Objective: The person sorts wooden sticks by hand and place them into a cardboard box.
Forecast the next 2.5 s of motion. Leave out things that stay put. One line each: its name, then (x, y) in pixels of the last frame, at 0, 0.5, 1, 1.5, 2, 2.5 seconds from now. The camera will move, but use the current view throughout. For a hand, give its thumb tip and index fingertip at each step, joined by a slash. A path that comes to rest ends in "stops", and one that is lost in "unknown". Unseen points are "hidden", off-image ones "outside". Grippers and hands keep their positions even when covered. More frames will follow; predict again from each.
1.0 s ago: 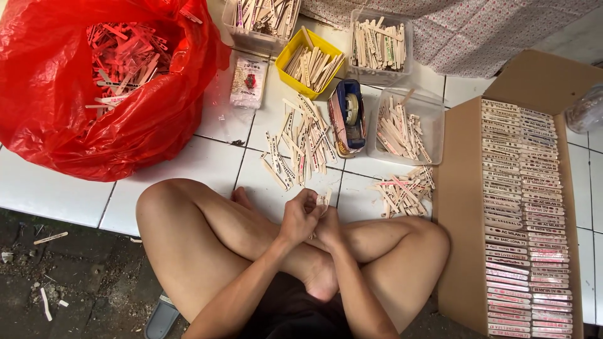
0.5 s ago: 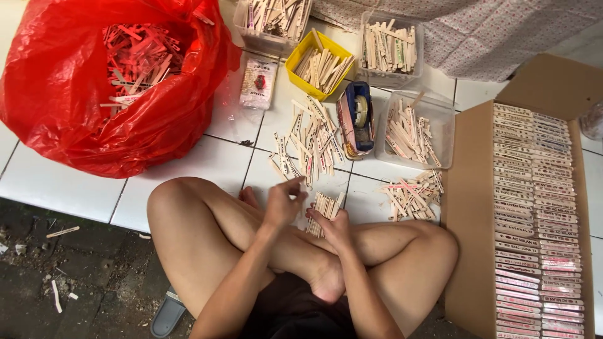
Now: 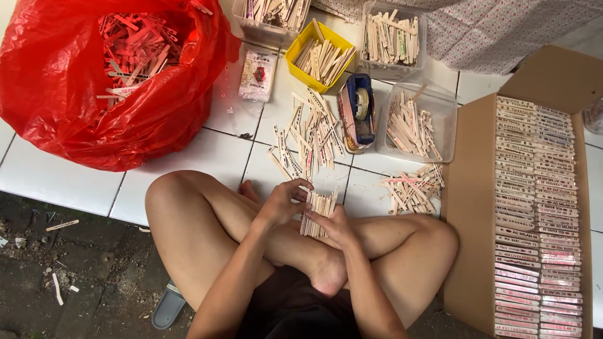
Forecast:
bundle of wooden sticks: (318, 214) (328, 205) (328, 205) (316, 212) (315, 210) (324, 206)
left hand: (308, 209)/(312, 189) (311, 202)/(309, 183) (304, 192)/(310, 187) (323, 207)/(331, 180) (327, 201)/(325, 193) (303, 186)/(304, 162)
right hand: (301, 212)/(306, 204) (312, 199)/(321, 194) (308, 198)/(315, 193) (297, 220)/(300, 207) (296, 215)/(298, 206) (310, 203)/(310, 201)

